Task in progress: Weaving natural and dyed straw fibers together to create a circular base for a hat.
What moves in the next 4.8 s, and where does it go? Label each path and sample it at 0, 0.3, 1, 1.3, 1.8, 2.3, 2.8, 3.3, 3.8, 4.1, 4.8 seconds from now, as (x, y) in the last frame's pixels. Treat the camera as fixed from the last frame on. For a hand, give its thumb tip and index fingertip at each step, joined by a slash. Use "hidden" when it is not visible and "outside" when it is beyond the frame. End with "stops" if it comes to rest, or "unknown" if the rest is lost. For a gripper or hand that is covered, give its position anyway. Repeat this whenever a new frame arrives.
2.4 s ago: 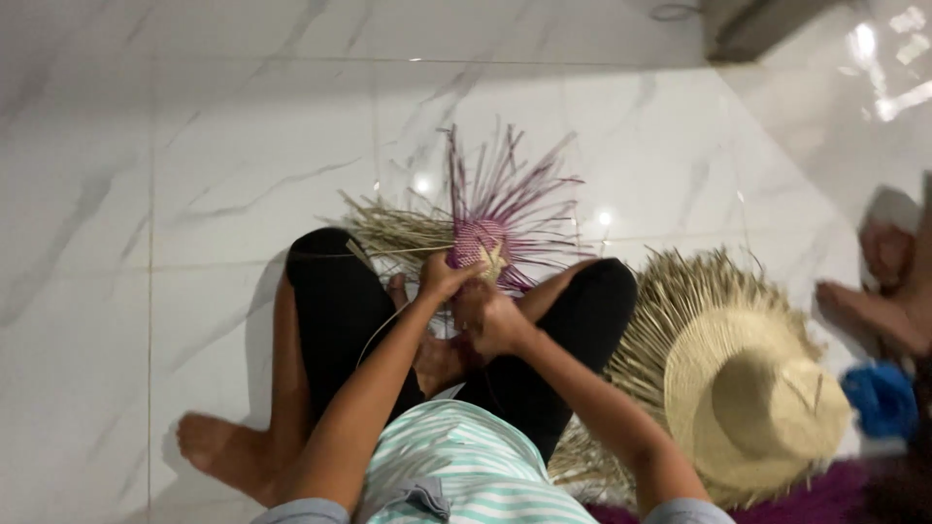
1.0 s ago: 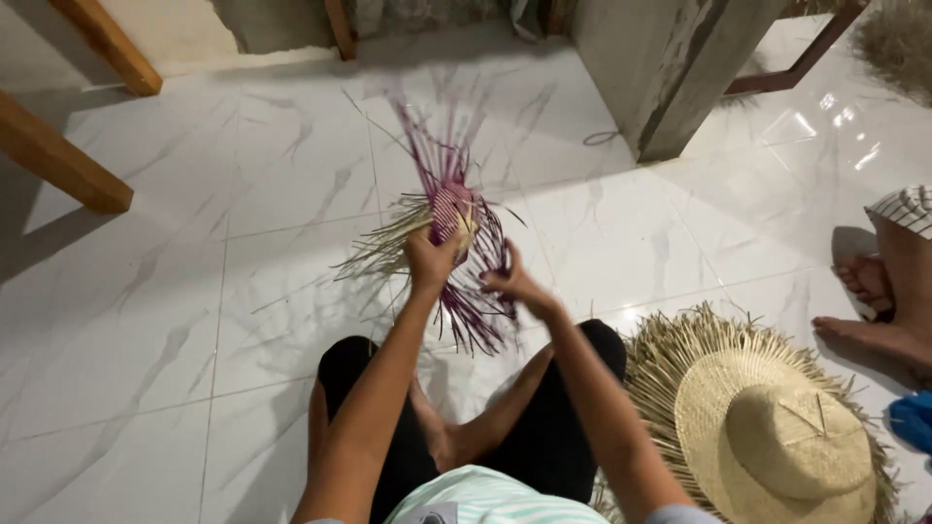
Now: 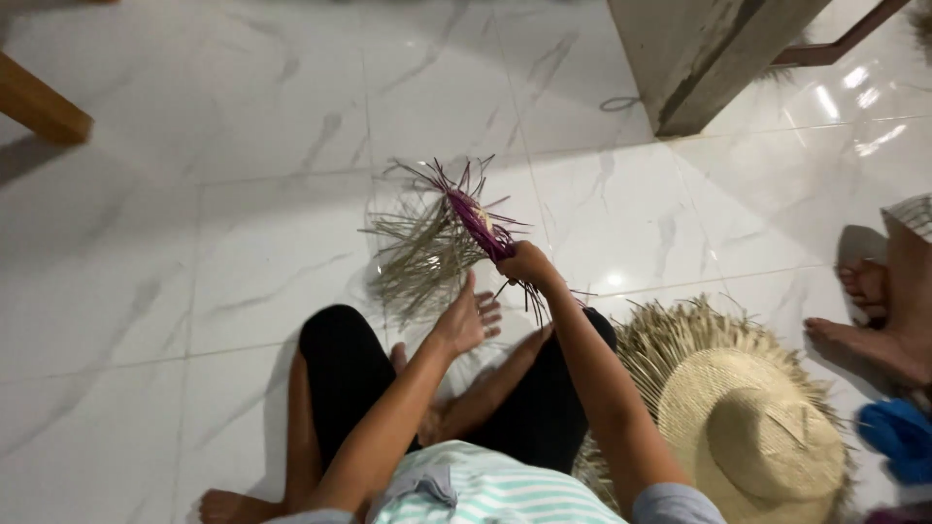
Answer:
purple and natural straw woven hat base: (476, 221) (473, 255) (485, 301) (501, 300) (505, 307) (484, 308) (453, 278) (417, 251) (413, 242) (411, 243) (422, 248)
left hand: (471, 269)/(494, 295) (508, 293)/(502, 307) (508, 368)/(505, 366) (527, 381)/(517, 363) (472, 333)/(495, 367) (422, 250)/(442, 267) (424, 262)/(390, 239) (422, 270)/(420, 239) (418, 264)/(413, 231) (422, 264)/(416, 229) (439, 265)/(433, 237)
right hand: (504, 270)/(504, 269) (506, 305)/(502, 290) (524, 334)/(525, 313) (470, 329)/(538, 283) (502, 369)/(523, 307) (501, 358)/(500, 325) (460, 350)/(460, 298) (416, 265)/(424, 241) (410, 256)/(418, 225) (404, 253)/(413, 220) (430, 271)/(446, 246)

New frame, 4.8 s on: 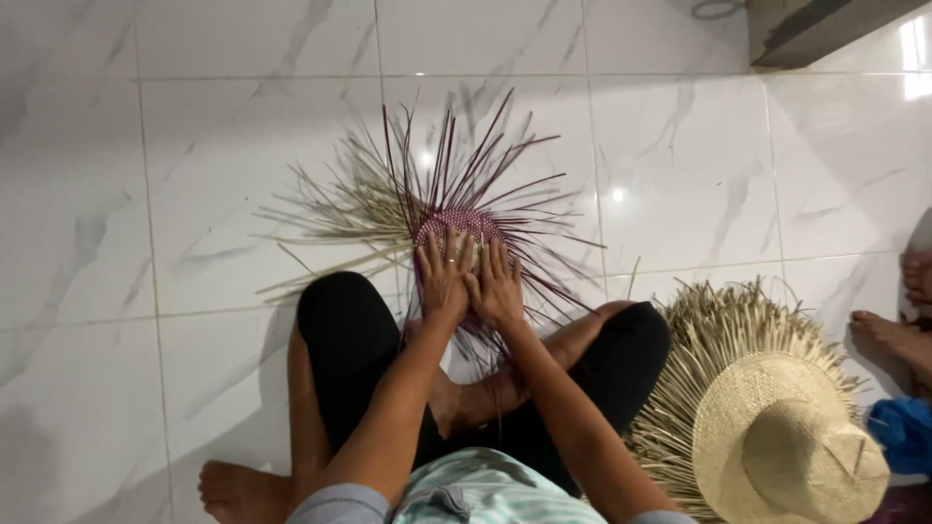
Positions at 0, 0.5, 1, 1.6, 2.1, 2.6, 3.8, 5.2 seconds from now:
purple and natural straw woven hat base: (457, 247) (463, 248) (465, 236) (477, 240) (480, 228) (482, 229) (478, 220) (470, 217)
left hand: (475, 268)/(471, 236) (473, 266)/(467, 227) (498, 256)/(469, 218) (482, 270)/(490, 236) (490, 259)/(488, 227) (498, 264)/(501, 230) (489, 291)/(477, 246) (472, 276)/(478, 247)
right hand: (465, 278)/(485, 246) (453, 256)/(472, 228) (470, 234)/(467, 202) (473, 258)/(501, 236) (493, 258)/(507, 230) (486, 250)/(505, 230) (479, 251)/(503, 223) (477, 257)/(491, 242)

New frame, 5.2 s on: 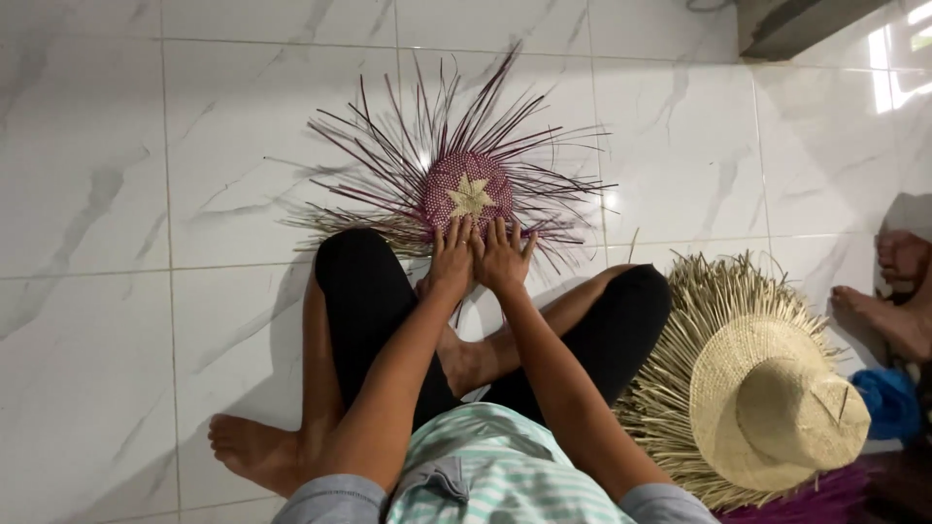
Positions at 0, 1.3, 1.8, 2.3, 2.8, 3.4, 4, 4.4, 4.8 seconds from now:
purple and natural straw woven hat base: (467, 195) (464, 166) (462, 188) (478, 159) (457, 187) (464, 204) (463, 199) (456, 201) (455, 197)
left hand: (468, 259)/(475, 228) (476, 197)/(473, 200) (466, 202)/(454, 169) (492, 171)/(486, 132) (453, 241)/(416, 234) (422, 257)/(396, 238) (478, 289)/(477, 301) (436, 268)/(430, 256) (425, 253)/(426, 246)
right hand: (475, 239)/(490, 223) (485, 193)/(481, 171) (462, 163)/(471, 134) (469, 158)/(491, 122) (454, 176)/(500, 140) (481, 267)/(488, 220) (452, 250)/(490, 213) (468, 251)/(489, 216) (475, 247)/(492, 213)

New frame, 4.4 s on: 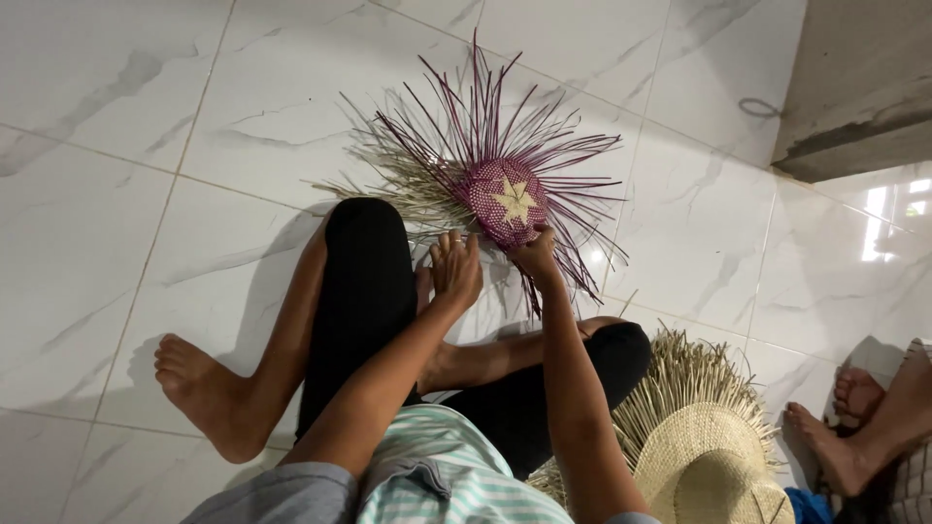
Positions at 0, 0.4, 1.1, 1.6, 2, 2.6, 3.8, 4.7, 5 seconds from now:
purple and natural straw woven hat base: (508, 201) (507, 196) (511, 198) (503, 204) (522, 205) (546, 222) (532, 217) (526, 219) (532, 223)
left hand: (471, 258)/(471, 243) (465, 239)/(472, 232) (475, 237)/(475, 235) (496, 280)/(487, 281) (459, 243)/(474, 269) (416, 125)/(428, 146) (501, 225)/(490, 221) (502, 228)/(491, 226) (501, 232)/(500, 229)
right hand: (503, 253)/(533, 227) (511, 251)/(535, 225) (505, 243)/(531, 226) (497, 251)/(540, 218) (527, 253)/(535, 247) (514, 275)/(545, 265) (500, 272)/(533, 260) (526, 289)/(533, 277) (527, 300)/(535, 286)

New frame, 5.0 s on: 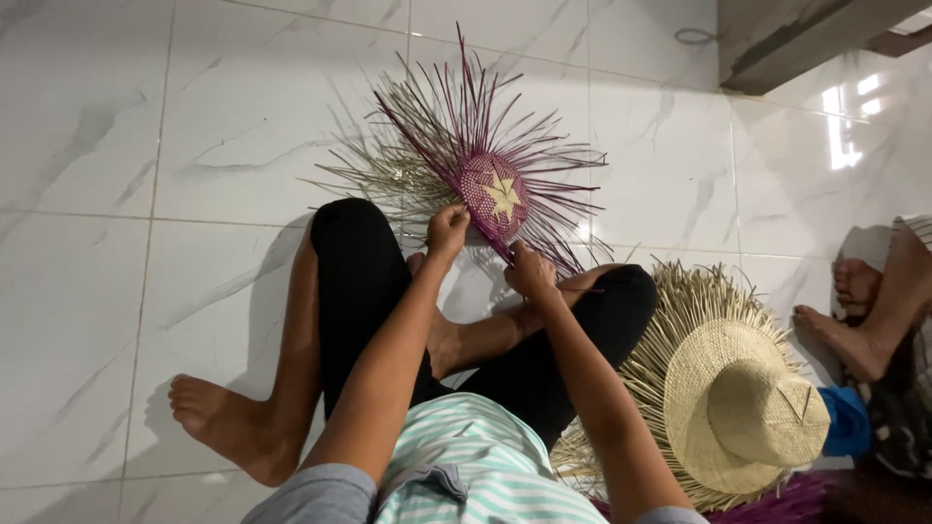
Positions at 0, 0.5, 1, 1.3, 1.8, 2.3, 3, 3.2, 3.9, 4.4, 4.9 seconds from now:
purple and natural straw woven hat base: (495, 195) (494, 192) (490, 183) (489, 187) (496, 193) (502, 199) (503, 201) (497, 199) (506, 244) (515, 259) (513, 259)
left hand: (468, 211)/(467, 209) (468, 214)/(469, 210) (467, 206)/(469, 204) (468, 209)/(468, 206) (476, 205)/(472, 213) (490, 218)/(479, 221) (488, 217)/(480, 224) (481, 220)/(475, 226) (493, 263)/(479, 254) stops
right hand: (509, 268)/(514, 253) (480, 229)/(486, 226) (480, 205)/(484, 210) (476, 207)/(485, 213) (463, 227)/(504, 221) (505, 246)/(520, 236) (531, 242)/(549, 228) (544, 239)/(547, 233) (537, 259)/(541, 255) (532, 295)/(539, 298) (546, 264)/(539, 231)

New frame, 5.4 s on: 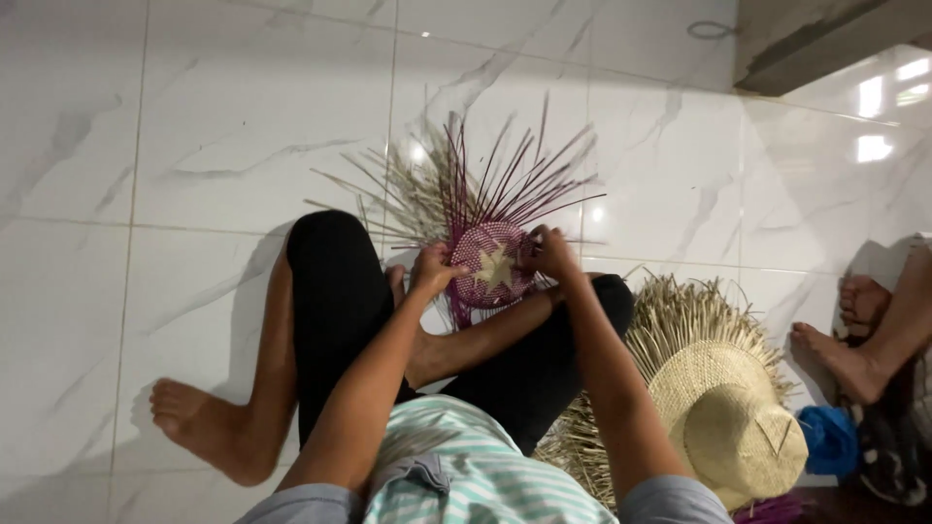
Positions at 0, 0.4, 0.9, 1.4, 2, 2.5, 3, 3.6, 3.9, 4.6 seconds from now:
left hand: (469, 269)/(456, 257) (467, 262)/(451, 248) (452, 268)/(450, 264) (458, 261)/(459, 260) (466, 264)/(465, 264) (463, 262)/(465, 261) (473, 261)/(467, 258) (471, 261)/(472, 267) (477, 269)/(475, 267) (468, 266)/(465, 263)
right hand: (521, 263)/(534, 236) (504, 278)/(509, 218) (487, 265)/(485, 257) (473, 256)/(467, 245) (467, 254)/(471, 253) (473, 278)/(482, 279) (473, 263)/(465, 255) (421, 309)/(426, 305) (418, 313)/(420, 308) (468, 273)/(470, 277)

